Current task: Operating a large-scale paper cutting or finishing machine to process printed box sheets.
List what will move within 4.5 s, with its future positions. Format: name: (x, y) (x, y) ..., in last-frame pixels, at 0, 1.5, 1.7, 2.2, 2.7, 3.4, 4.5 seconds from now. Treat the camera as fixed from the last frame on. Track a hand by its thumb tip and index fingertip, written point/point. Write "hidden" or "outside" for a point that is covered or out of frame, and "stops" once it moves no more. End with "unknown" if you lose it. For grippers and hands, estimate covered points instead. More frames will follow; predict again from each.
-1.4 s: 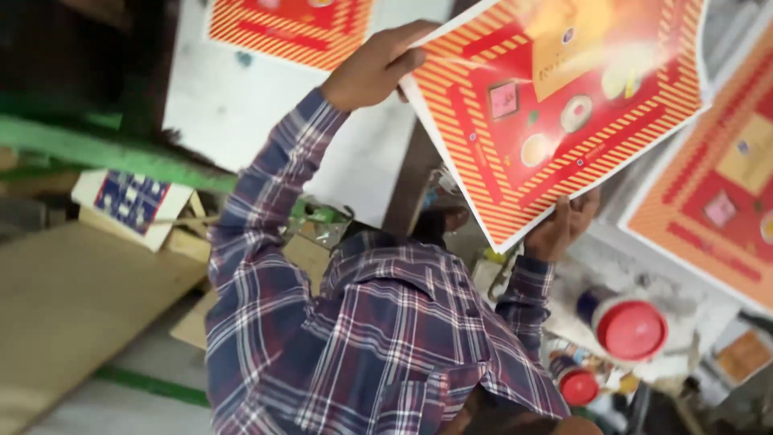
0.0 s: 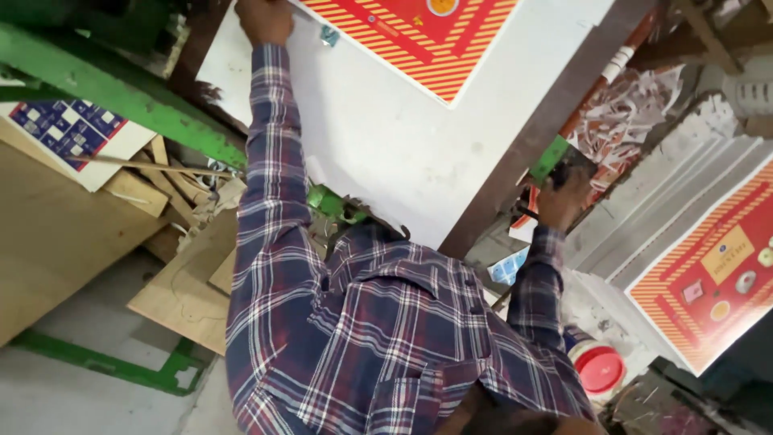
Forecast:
red and orange printed box sheet: (719, 272) (719, 384) (750, 394) (699, 292) (643, 183) (476, 19) (418, 59)
right hand: (551, 176)/(581, 161) (673, 323)/(681, 325) (734, 366)/(740, 369) (638, 364)/(633, 329) (620, 266)/(644, 241) (533, 55)/(568, 16) (587, 220)/(622, 204)

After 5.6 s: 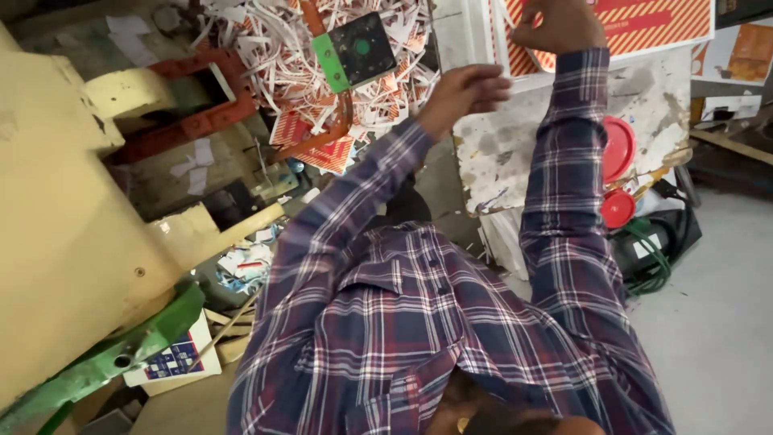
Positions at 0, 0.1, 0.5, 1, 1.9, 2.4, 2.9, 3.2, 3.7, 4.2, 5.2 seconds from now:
red and orange printed box sheet: (628, 22) (635, 18) outside (280, 32) (30, 129) outside outside outside outside hidden hidden
red and orange printed box sheet: hidden hidden outside outside outside outside outside outside outside (641, 26) (387, 10)
left hand: (490, 76)/(501, 68) (515, 58)/(522, 54) (412, 25)/(418, 21) (162, 39)/(167, 23) (33, 174)/(24, 180) unknown
right hand: (516, 36)/(530, 27) (521, 26)/(535, 22) (493, 125)/(467, 132) (390, 122)/(395, 83) (117, 86)/(88, 33) (111, 67)/(81, 33) (299, 68)/(298, 32) (319, 61)/(308, 21) (517, 70)/(540, 50) (517, 48)/(536, 39) (424, 136)/(429, 96)

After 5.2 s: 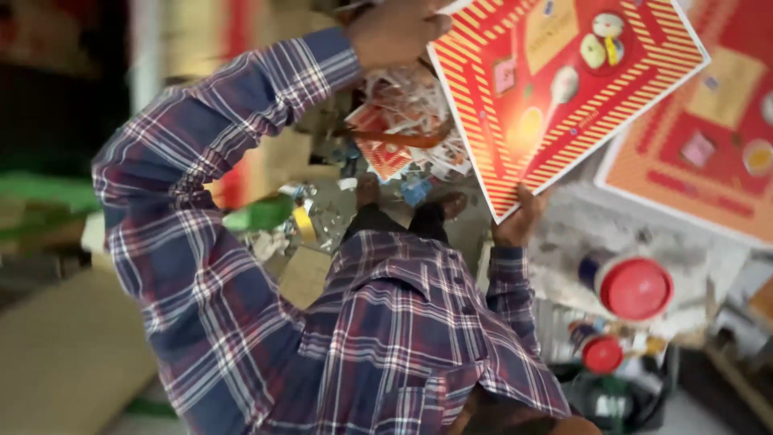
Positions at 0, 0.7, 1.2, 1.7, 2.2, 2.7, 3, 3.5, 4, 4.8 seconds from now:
red and orange printed box sheet: (562, 85) outside outside outside outside hidden hidden hidden hidden hidden
red and orange printed box sheet: (707, 127) (707, 127) (707, 127) (707, 127) (707, 127) (707, 127) (697, 132) (709, 130) (555, 75) outside
left hand: (446, 28)/(461, 1) (147, 36)/(147, 15) unknown
right hand: (522, 189)/(541, 162) (324, 43)/outside outside (436, 59)/(452, 33) (451, 98)/(457, 65) (585, 168)/(607, 165) (588, 162)/(602, 160) (611, 221)/(622, 212) (529, 193)/(536, 167) (310, 8)/outside

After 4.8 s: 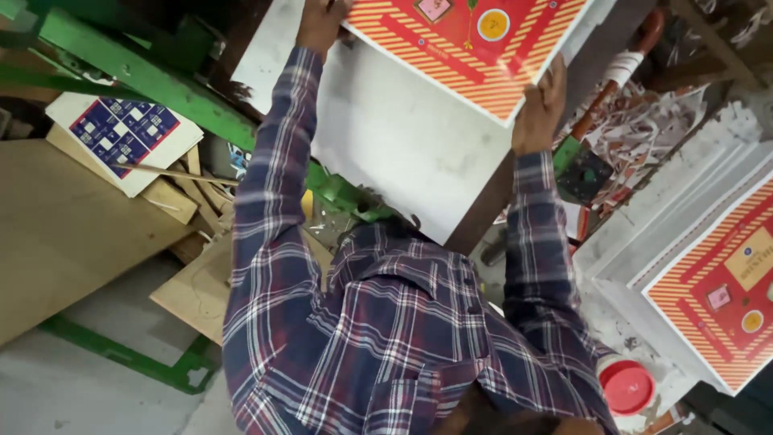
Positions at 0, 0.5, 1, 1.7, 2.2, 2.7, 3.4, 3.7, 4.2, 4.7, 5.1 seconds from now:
red and orange printed box sheet: (471, 36) outside outside outside outside hidden hidden hidden hidden hidden hidden
red and orange printed box sheet: (731, 284) (731, 284) (731, 284) (731, 284) (731, 284) (711, 309) (693, 267) (680, 230) (544, 90) (450, 13) (430, 23)
left hand: (348, 2)/outside outside outside (457, 176)/(468, 170) (543, 309)/(548, 306) (655, 315)/(658, 313) (678, 226)/(687, 215) (691, 175)/(710, 160) (403, 72)/(414, 35) outside outside
right hand: (526, 87)/(553, 46) (505, 55)/(522, 19) (486, 56)/(499, 27) (566, 200)/(609, 190) (660, 318)/(690, 327) (673, 311)/(676, 320) (650, 383)/(641, 346) (628, 319)/(647, 304) (588, 191)/(622, 156) (503, 66)/(528, 27) (562, 123)/(575, 108)

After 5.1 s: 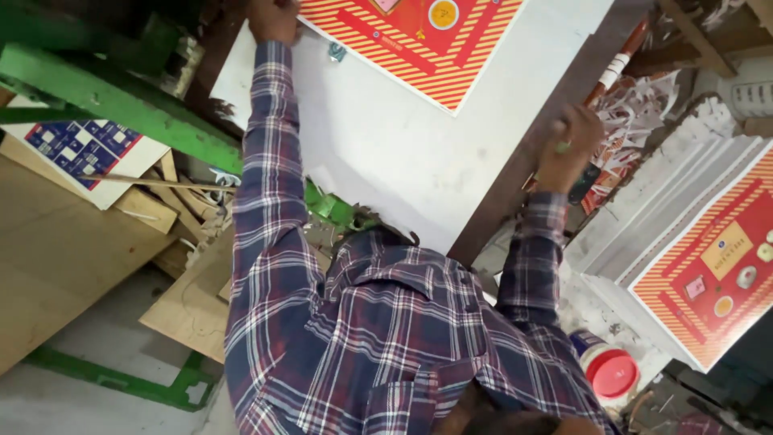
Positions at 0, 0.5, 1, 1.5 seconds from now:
red and orange printed box sheet: (417, 30) (431, 51) (431, 51) hidden
red and orange printed box sheet: (719, 266) (719, 266) (719, 266) (657, 330)
left hand: outside (353, 99)/(351, 82) (539, 341)/(546, 339) (626, 310)/(627, 311)
right hand: (552, 123)/(563, 108) (568, 197)/(608, 178) (653, 307)/(685, 310) (649, 311)/(657, 312)

